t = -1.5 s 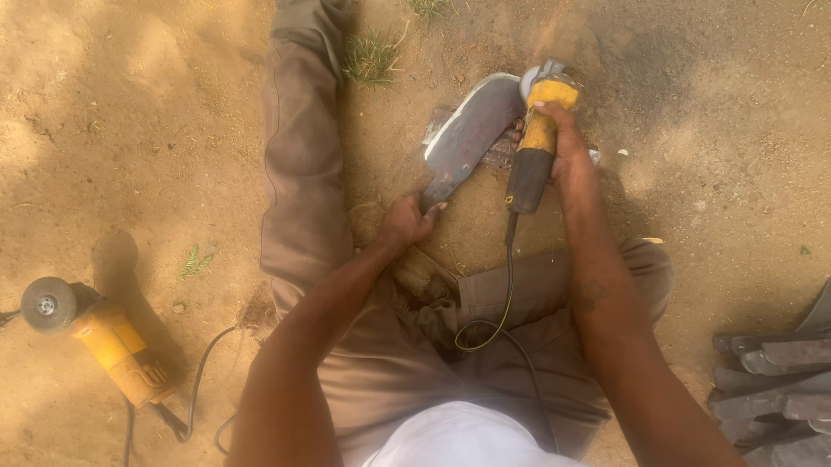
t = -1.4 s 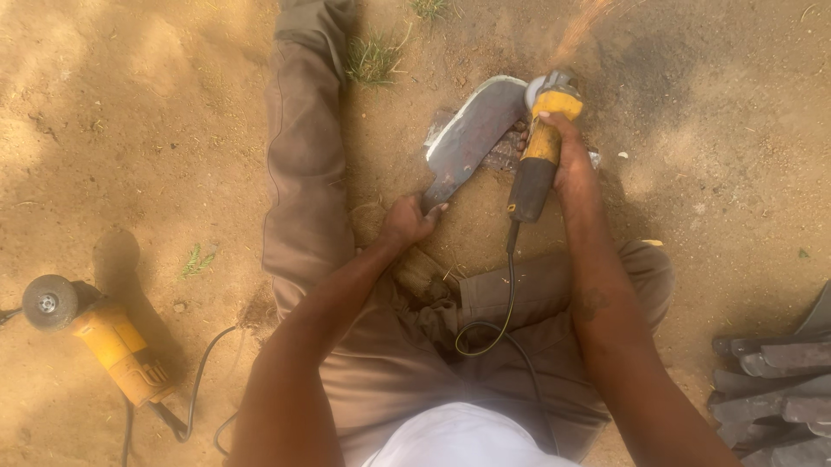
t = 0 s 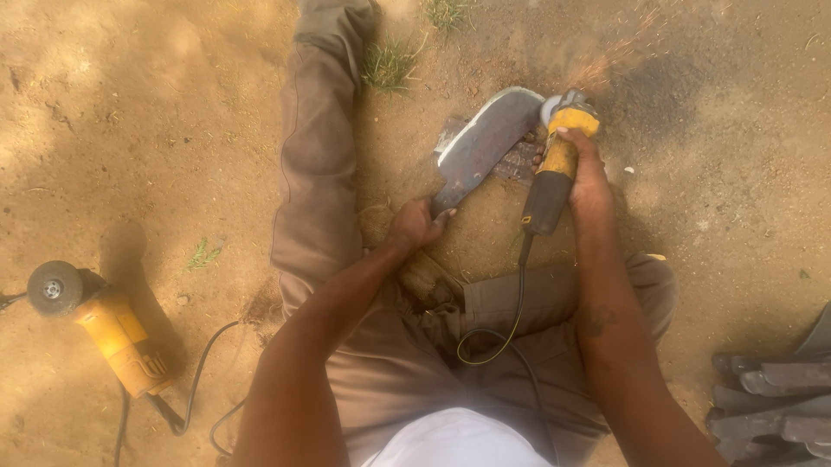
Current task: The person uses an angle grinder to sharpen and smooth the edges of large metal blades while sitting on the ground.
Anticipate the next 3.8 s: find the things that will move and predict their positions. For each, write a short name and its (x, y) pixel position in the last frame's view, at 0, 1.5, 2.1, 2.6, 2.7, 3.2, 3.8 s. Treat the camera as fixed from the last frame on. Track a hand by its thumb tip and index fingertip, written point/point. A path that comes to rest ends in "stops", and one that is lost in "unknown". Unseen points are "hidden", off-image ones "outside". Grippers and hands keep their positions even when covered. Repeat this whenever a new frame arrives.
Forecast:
yellow and black angle grinder: (560, 157) (532, 142) (525, 148) (520, 155) (515, 161) (501, 173) (492, 188)
large curved metal blade: (486, 143) (491, 142) (494, 145) (495, 147) (493, 149) (477, 150) (504, 121)
left hand: (453, 213)/(433, 220) (466, 209)/(447, 216) (471, 206)/(452, 213) (473, 207)/(455, 213) (472, 207)/(455, 212) (469, 205)/(449, 209) (466, 203)/(453, 203)
right hand: (560, 130)/(553, 132) (512, 126)/(517, 112) (504, 137)/(509, 122) (497, 144)/(500, 133) (493, 150)/(496, 135) (479, 166)/(481, 155) (470, 185)/(472, 170)

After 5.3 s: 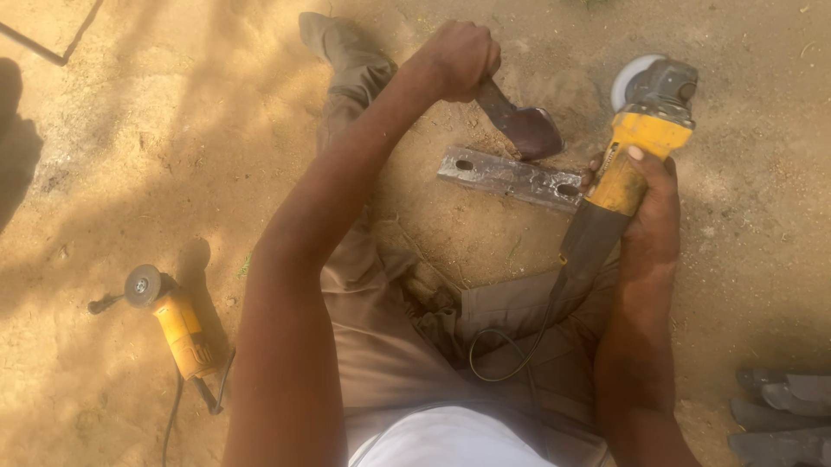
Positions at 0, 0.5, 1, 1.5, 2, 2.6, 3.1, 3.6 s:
yellow and black angle grinder: (623, 178) (564, 170) (547, 178) (543, 177) (523, 200) (547, 171) (546, 165) (551, 171)
left hand: (472, 74)/(464, 81) (516, 78)/(520, 72) (536, 67)/(548, 65) (557, 72)/(560, 66) (543, 70)/(547, 61) (513, 86)/(518, 78) (521, 80)/(536, 70) (524, 88)/(542, 72)
right hand: (633, 147)/(619, 128) (561, 142)/(559, 130) (540, 148)/(539, 145) (532, 148)/(539, 143) (518, 191)/(527, 181) (535, 148)/(542, 139) (533, 146)/(539, 140) (544, 147)/(545, 140)

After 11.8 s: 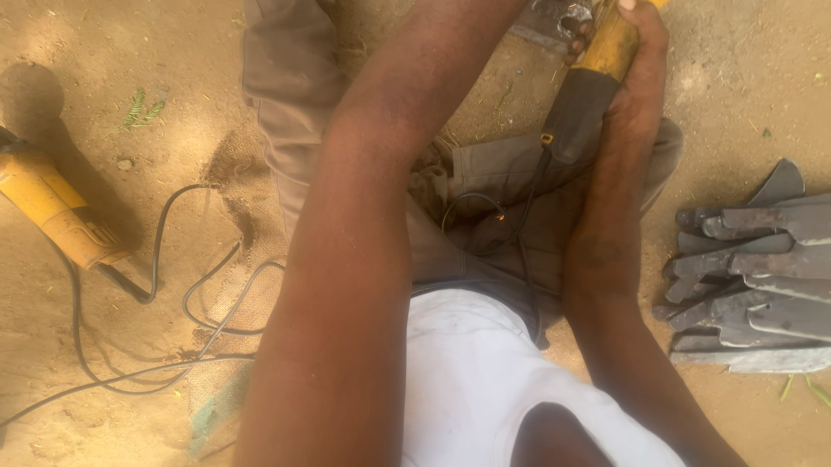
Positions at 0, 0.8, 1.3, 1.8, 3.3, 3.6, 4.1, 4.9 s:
yellow and black angle grinder: (608, 54) (618, 63) (608, 46) (632, 103) (493, 122) (494, 130) (499, 127) (555, 122)
large curved metal blade: hidden hidden hidden (511, 6) (492, 18) (498, 13) (492, 15) (493, 7)
right hand: (628, 5)/(601, 2) (641, 21)/(613, 20) (614, 6)/(605, 2) (654, 68)/(638, 72) (480, 102)/(474, 104) (481, 113)/(478, 110) (486, 105)/(483, 106) (560, 96)/(546, 95)

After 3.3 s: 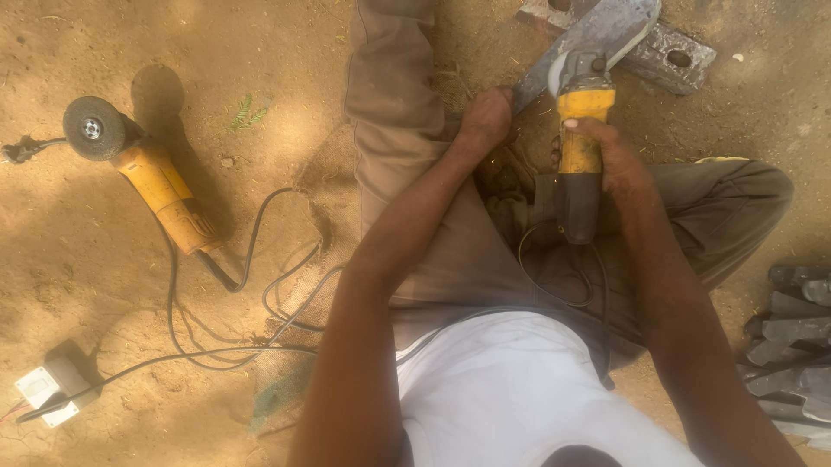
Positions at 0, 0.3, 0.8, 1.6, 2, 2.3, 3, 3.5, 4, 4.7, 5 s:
yellow and black angle grinder: (582, 145) (581, 153) (586, 151) (647, 153) (613, 138) (577, 126) (560, 112) (570, 121) (571, 121) (665, 123) (750, 137)
large curved metal blade: (592, 39) (599, 34) (593, 36) (602, 31) (585, 33) (590, 15) (588, 12) (579, 8) (585, 7) (609, 18) outside
left hand: (500, 112)/(505, 107) (503, 108)/(509, 104) (506, 114)/(510, 106) (537, 145)/(530, 140) (528, 133)/(514, 133) (522, 130)/(507, 125) (520, 124)/(507, 126) (516, 119)/(499, 108) (516, 119)/(501, 110) (512, 85)/(514, 79) outside
right hand: (573, 125)/(563, 124) (572, 135)/(566, 131) (578, 128)/(571, 127) (659, 128)/(641, 124) (610, 118)/(595, 106) (567, 108)/(556, 100) (546, 98)/(539, 87) (557, 106)/(552, 98) (559, 105)/(554, 95) (681, 90)/(655, 90) (805, 111)/(756, 87)

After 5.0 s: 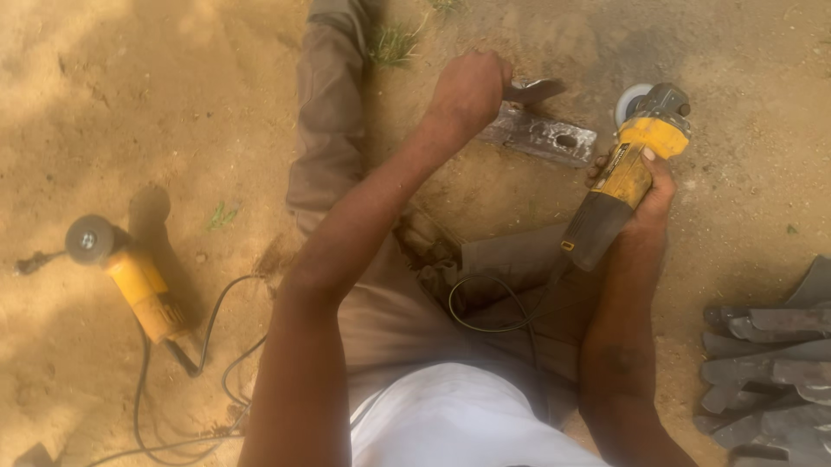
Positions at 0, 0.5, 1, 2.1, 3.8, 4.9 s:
yellow and black angle grinder: (626, 175) (622, 171) (607, 164) (583, 167) (583, 157) (589, 154)
left hand: (490, 81)/(497, 89) (631, 63)/(614, 64) (621, 58)/(609, 56) (586, 67)/(577, 65) (576, 76)/(572, 67) (593, 77)/(586, 75)
right hand: (650, 149)/(619, 138) (630, 149)/(623, 134) (612, 133)/(598, 128) (579, 152)/(572, 140) (575, 133)/(574, 126) (589, 126)/(581, 122)

